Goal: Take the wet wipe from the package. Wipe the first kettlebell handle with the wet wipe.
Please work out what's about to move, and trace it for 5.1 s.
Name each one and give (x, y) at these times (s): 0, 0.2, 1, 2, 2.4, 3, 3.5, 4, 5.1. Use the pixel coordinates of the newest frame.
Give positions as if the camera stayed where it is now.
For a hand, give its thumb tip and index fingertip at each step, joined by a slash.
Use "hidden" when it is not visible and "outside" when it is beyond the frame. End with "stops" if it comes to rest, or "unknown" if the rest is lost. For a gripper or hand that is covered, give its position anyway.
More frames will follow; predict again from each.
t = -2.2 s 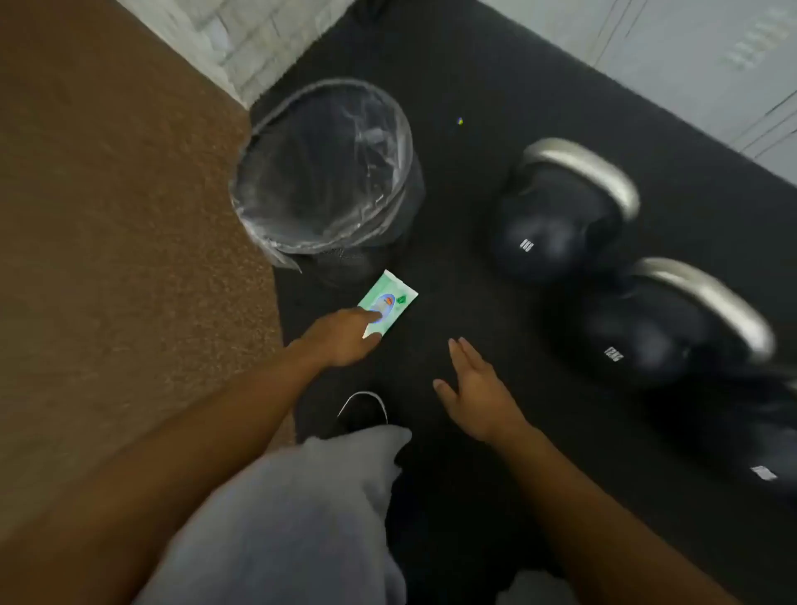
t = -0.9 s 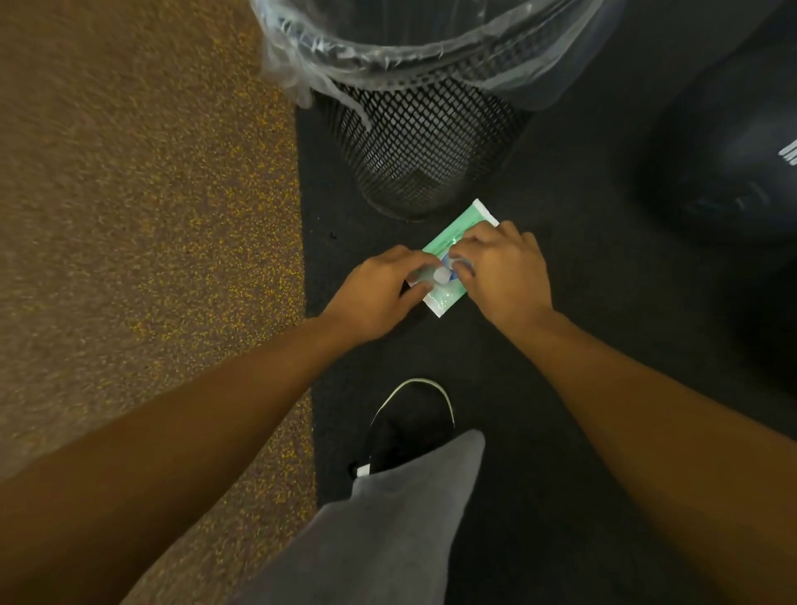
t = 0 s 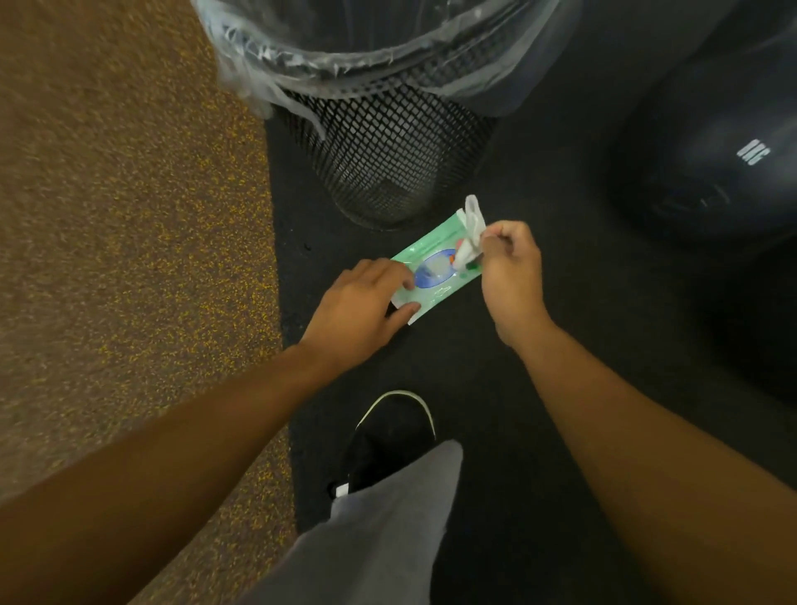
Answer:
green wet wipe package: (435, 267) (441, 262) (512, 247) (512, 247) hidden hidden hidden hidden hidden
white wet wipe: (471, 232) (490, 224) (553, 219) hidden hidden hidden hidden hidden outside
left hand: (412, 306)/(409, 279) (432, 307)/(438, 268) (506, 224)/(510, 218) unknown
right hand: (487, 239)/(481, 234) (492, 242)/(480, 228) (561, 217)/(553, 209) unknown

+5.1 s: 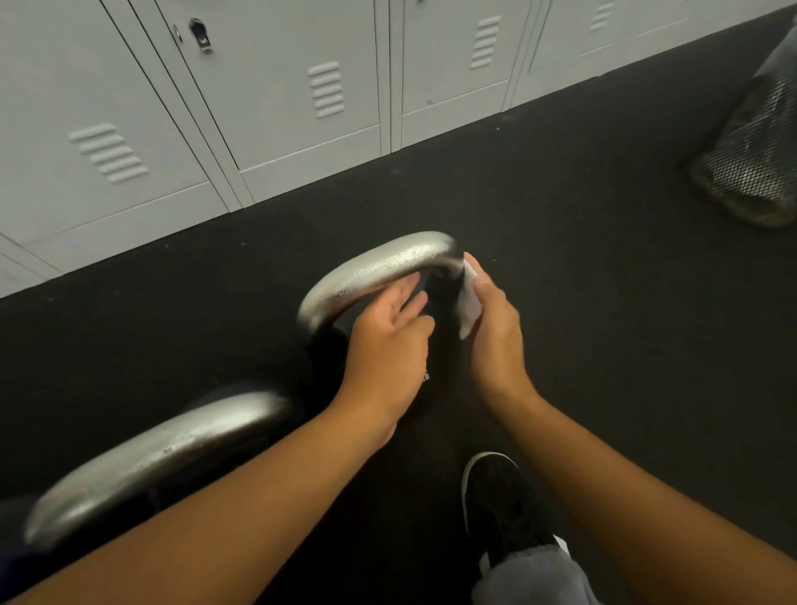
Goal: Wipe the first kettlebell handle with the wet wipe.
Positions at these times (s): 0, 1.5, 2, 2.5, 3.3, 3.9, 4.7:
white wet wipe: (468, 302) (456, 291) (452, 290) (454, 289) (455, 268) stops
left hand: (419, 322)/(409, 266) (413, 315)/(409, 264) (412, 315)/(408, 263) (413, 317)/(409, 267) (415, 316)/(411, 264) (396, 303)/(402, 270) (385, 304)/(401, 274)
right hand: (473, 281)/(455, 257) (456, 288)/(438, 259) (447, 294)/(442, 248) (452, 289)/(442, 248) (461, 259)/(429, 232) (458, 258)/(432, 224) (469, 248)/(436, 227)

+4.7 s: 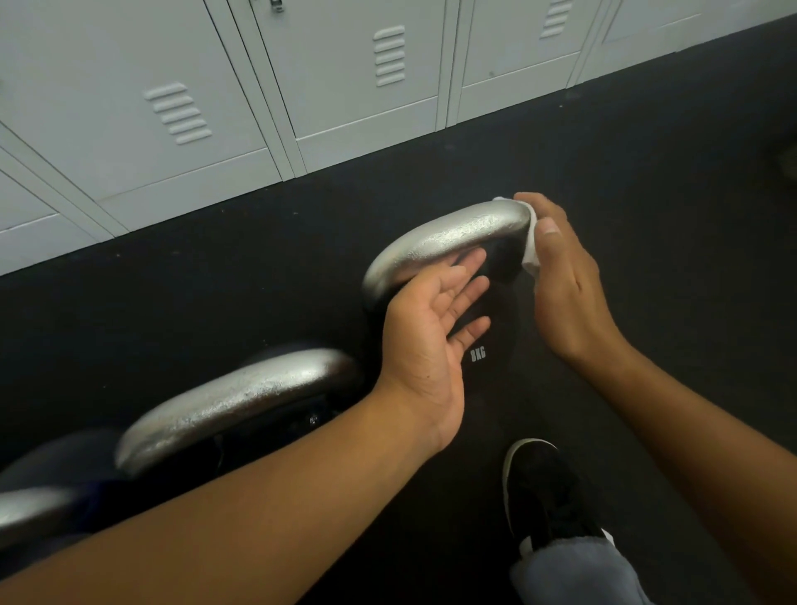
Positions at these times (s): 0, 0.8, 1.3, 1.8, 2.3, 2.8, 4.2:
white wet wipe: (530, 234) (519, 232) (522, 236) (527, 236) (520, 230) (512, 234) (483, 238)
left hand: (461, 270)/(477, 241) (562, 355)/(500, 252) (500, 327)/(454, 259) (480, 328)/(443, 277) (481, 329)/(446, 277) (481, 331)/(446, 276) (500, 336)/(450, 254)
right hand: (550, 218)/(510, 197) (535, 246)/(532, 188) (543, 238)/(524, 191) (544, 222)/(514, 191) (538, 218)/(506, 190) (533, 225)/(506, 187) (504, 266)/(489, 200)

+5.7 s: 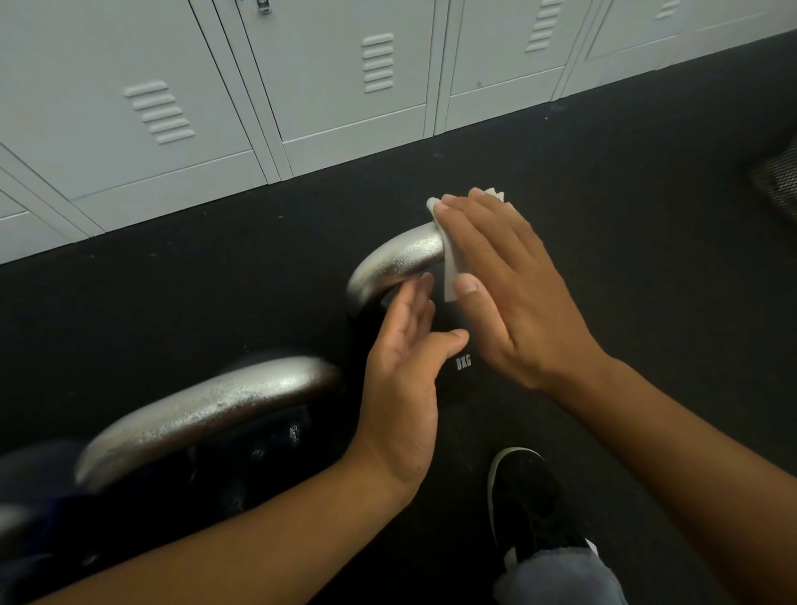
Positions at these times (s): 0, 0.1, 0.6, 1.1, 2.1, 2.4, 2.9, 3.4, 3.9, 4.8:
white wet wipe: (450, 247) (455, 248) (444, 251) (442, 250) (472, 203) (463, 212) (456, 212) (445, 222) (465, 244) (424, 247)
left hand: (463, 337)/(437, 264) (463, 337)/(432, 261) (460, 352)/(437, 270) (458, 358)/(429, 277) (481, 291)/(486, 185) (478, 283)/(462, 215) (472, 276)/(449, 217) (480, 276)/(446, 210) (482, 274)/(437, 208) (441, 294)/(403, 225)
right hand: (466, 266)/(446, 209) (477, 267)/(459, 207) (466, 257)/(441, 207) (465, 259)/(439, 201) (521, 252)/(503, 201) (522, 251)/(497, 201) (510, 252)/(484, 205) (500, 253)/(467, 202) (501, 257)/(469, 207) (491, 256)/(454, 211)

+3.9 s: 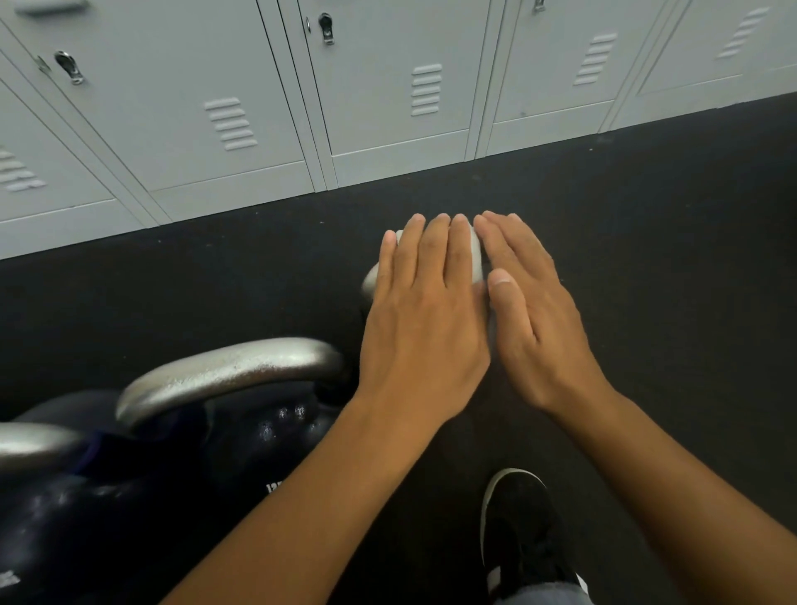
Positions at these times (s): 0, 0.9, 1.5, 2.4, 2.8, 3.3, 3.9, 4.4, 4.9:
white wet wipe: (471, 256) (431, 254) (438, 252) (412, 255) (410, 264) (401, 268) (396, 267) (388, 279) (388, 279)
left hand: (481, 284)/(450, 222) (441, 298)/(415, 233) (447, 289)/(421, 233) (444, 314)/(402, 253) (430, 292)/(386, 239) (428, 289)/(387, 242) (418, 304)/(379, 251) (420, 311)/(367, 263) (405, 303)/(364, 258)
right hand: (502, 270)/(481, 223) (491, 268)/(466, 225) (491, 269)/(469, 226) (475, 266)/(448, 230) (474, 270)/(447, 232) (473, 270)/(446, 232) (468, 270)/(432, 236) (460, 272)/(422, 239) (444, 283)/(411, 244)

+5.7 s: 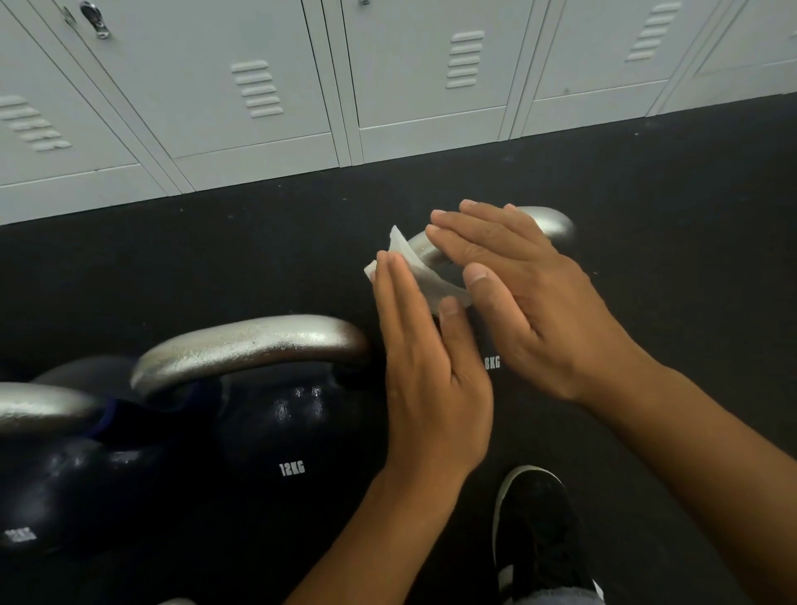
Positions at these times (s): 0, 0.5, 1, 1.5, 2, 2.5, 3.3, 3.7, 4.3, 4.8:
white wet wipe: (415, 268) (411, 270) (408, 281) (406, 282) (400, 285) (398, 293) (404, 316) (388, 299) (394, 313) (403, 304)
left hand: (451, 299)/(391, 248) (433, 293)/(387, 246) (426, 308)/(382, 259) (426, 306)/(378, 263) (412, 299)/(374, 262) (406, 301)/(377, 271) (408, 321)/(375, 289) (397, 311)/(376, 286) (407, 322)/(381, 289) (399, 307)/(377, 277)
right hand: (475, 262)/(432, 229) (476, 261)/(434, 228) (467, 263)/(426, 229) (465, 262)/(423, 231) (463, 264)/(423, 231) (463, 264)/(423, 231) (461, 267)/(423, 232) (439, 288)/(412, 245) (443, 284)/(411, 243) (445, 284)/(412, 243)

